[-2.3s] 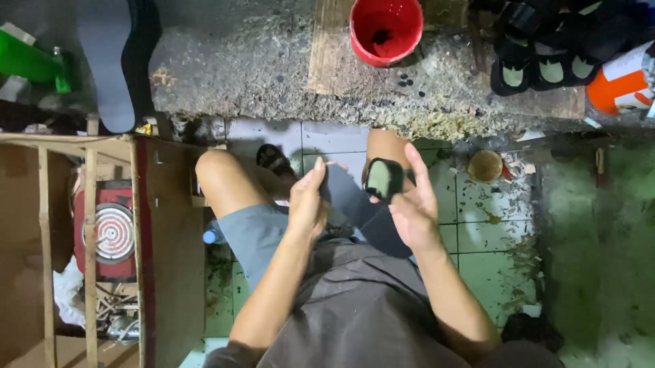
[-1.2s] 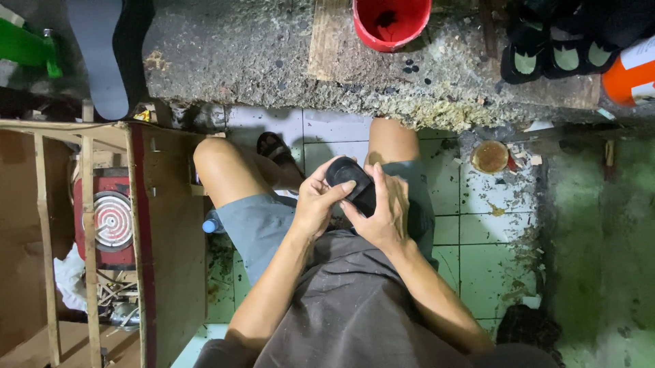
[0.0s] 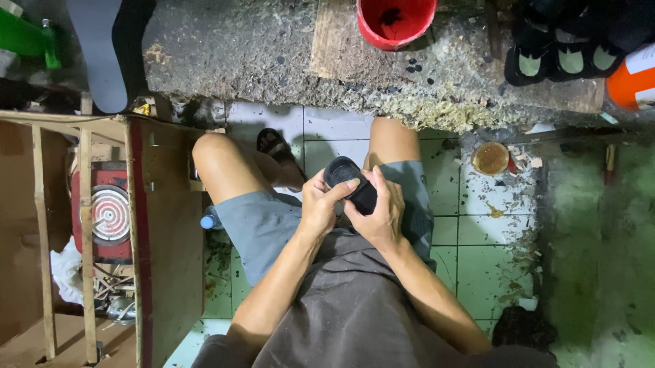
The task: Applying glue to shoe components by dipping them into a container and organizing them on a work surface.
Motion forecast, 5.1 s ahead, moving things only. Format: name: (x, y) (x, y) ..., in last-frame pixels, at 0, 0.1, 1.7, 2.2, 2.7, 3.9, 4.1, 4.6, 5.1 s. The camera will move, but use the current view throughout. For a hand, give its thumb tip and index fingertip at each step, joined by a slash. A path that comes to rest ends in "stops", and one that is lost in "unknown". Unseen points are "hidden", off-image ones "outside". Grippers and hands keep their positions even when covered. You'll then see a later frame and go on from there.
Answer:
black heel piece with pale green center: (527, 65) (527, 65) (527, 65) (527, 65) (527, 65) (527, 65) (527, 65) (527, 65) (395, 178)
left hand: (357, 182)/(350, 175) (352, 177)/(347, 171) (339, 179)/(340, 176) (339, 182)/(343, 183) (342, 184)/(342, 182) (341, 182)/(341, 180) (338, 185)/(342, 181) (338, 186)/(340, 183) (345, 180)/(381, 201)

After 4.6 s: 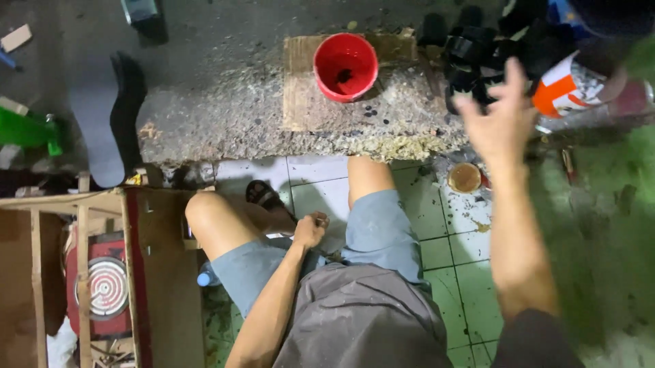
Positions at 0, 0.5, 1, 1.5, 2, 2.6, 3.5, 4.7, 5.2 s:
black heel piece with pale green center: (461, 102) (368, 204) (326, 232) (303, 203) (310, 209) (312, 211) (324, 233) (311, 221) (384, 204)
left hand: (324, 222)/(326, 219) (325, 213)/(360, 227) (321, 243)/(330, 228) (317, 215)/(283, 195) (322, 230)/(290, 201) (319, 235)/(295, 201) (319, 265)/(329, 216) (295, 198)/(318, 207) (142, 180)/(110, 154)
right hand: (459, 96)/(516, 59) (364, 202)/(380, 134) (340, 67)/(362, 39) (378, 110)/(358, 112) (302, 236)/(302, 191) (303, 237)/(302, 194) (341, 261)/(302, 242) (330, 271)/(317, 218) (372, 227)/(398, 165)

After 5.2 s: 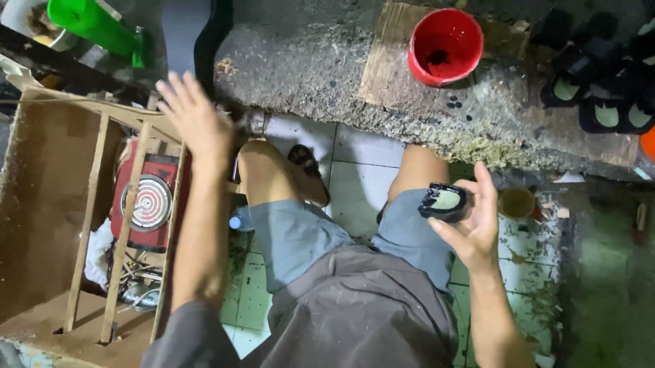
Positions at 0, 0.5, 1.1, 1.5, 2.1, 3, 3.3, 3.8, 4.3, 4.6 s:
black heel piece with pale green center: (444, 201) (437, 194) (383, 190) (383, 190) (378, 190) (378, 188) (377, 187) (378, 175) (385, 179) (388, 181)
dark flat shoe sole: (184, 36) (343, 191) (408, 217) (404, 216) (396, 213) (396, 212) (395, 210) (395, 208) (397, 212) (402, 212)
left hand: (215, 110)/(195, 76) (306, 170)/(306, 169) (390, 209)/(380, 170) (391, 204)/(382, 172) (388, 199)/(379, 177) (388, 197)/(382, 187) (388, 196)/(381, 189) (357, 152)/(378, 166) (345, 151)/(387, 167) (375, 184)/(389, 174)
right hand: (432, 221)/(482, 164) (451, 212)/(461, 164) (386, 208)/(429, 185) (389, 204)/(420, 183) (381, 204)/(410, 184) (381, 207)/(408, 185) (379, 206)/(406, 184) (374, 221)/(413, 188) (374, 215)/(418, 190) (375, 209)/(426, 188)

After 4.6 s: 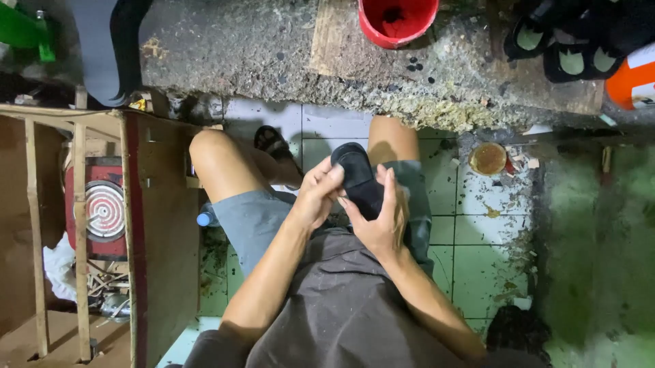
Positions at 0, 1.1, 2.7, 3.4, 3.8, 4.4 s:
black heel piece with pale green center: hidden hidden outside outside outside (329, 185)
left hand: (339, 168)/(353, 155) (354, 181)/(347, 168) (343, 177)/(337, 171) (349, 174)/(335, 194) (344, 171)/(346, 172) (326, 194)/(322, 183)
right hand: (341, 195)/(390, 168) (351, 186)/(378, 167) outside outside (473, 6)/outside outside

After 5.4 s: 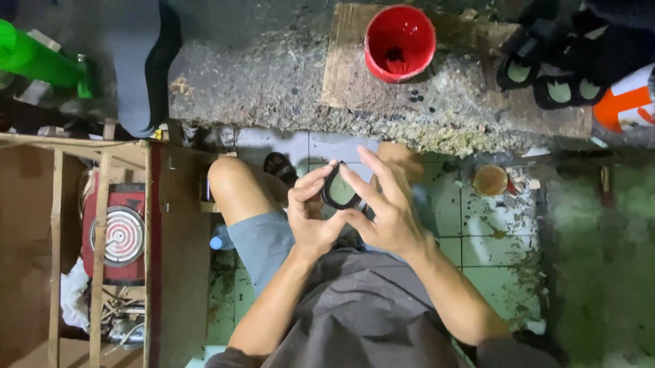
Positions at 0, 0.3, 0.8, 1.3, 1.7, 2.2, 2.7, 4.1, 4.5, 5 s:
black heel piece with pale green center: (342, 187) (341, 189) (340, 200) (340, 213) (333, 191) (345, 207) (389, 196) (345, 191) (345, 191) (340, 189)
dark flat shoe sole: (135, 59) (135, 59) (135, 59) (135, 59) (135, 59) (135, 59) (135, 59) (371, 217) (369, 216) (359, 214)
left hand: (355, 207)/(321, 185) (354, 213)/(323, 186) (337, 223)/(328, 183) (324, 226)/(348, 191) (315, 178)/(340, 178) (331, 185)/(348, 201) (261, 141)/(249, 126) (357, 209)/(341, 170) (353, 204)/(341, 173) (348, 198)/(341, 176)
right hand: (340, 215)/(342, 170) (339, 220)/(338, 173) (347, 246)/(324, 195) (363, 256)/(323, 214) (369, 245)/(341, 202) (358, 269)/(329, 226) (377, 221)/(408, 148) (354, 204)/(385, 183) (353, 203)/(383, 182) (343, 205)/(373, 180)

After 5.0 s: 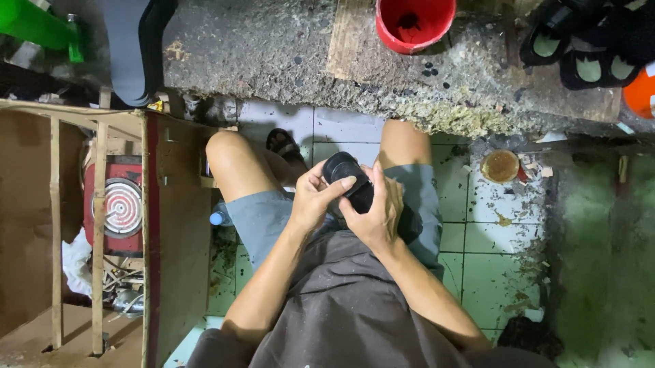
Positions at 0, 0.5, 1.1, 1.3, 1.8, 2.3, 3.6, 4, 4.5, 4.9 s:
black heel piece with pale green center: (343, 171) (342, 173) (335, 174) (333, 175) (341, 167) (342, 169) (340, 161) (353, 147) (388, 88) hidden
dark flat shoe sole: (361, 197) (359, 199) (352, 197) (353, 198) (357, 197) (355, 199) (341, 198) (345, 185) (371, 147) hidden
left hand: (351, 180)/(345, 157) (353, 180)/(346, 164) (344, 176)/(338, 167) (340, 173)/(335, 165) (295, 145)/(335, 156) (319, 157)/(339, 147) (311, 154)/(330, 146) (342, 173)/(341, 170) (350, 181)/(349, 175) (348, 184)/(347, 179)
right hand: (345, 188)/(378, 163) (348, 188)/(374, 163) (342, 190)/(365, 162) (336, 199)/(369, 162) (340, 200)/(373, 162) (339, 202)/(368, 166) (339, 202)/(376, 165) (347, 195)/(393, 155) (373, 161)/(455, 92) unknown

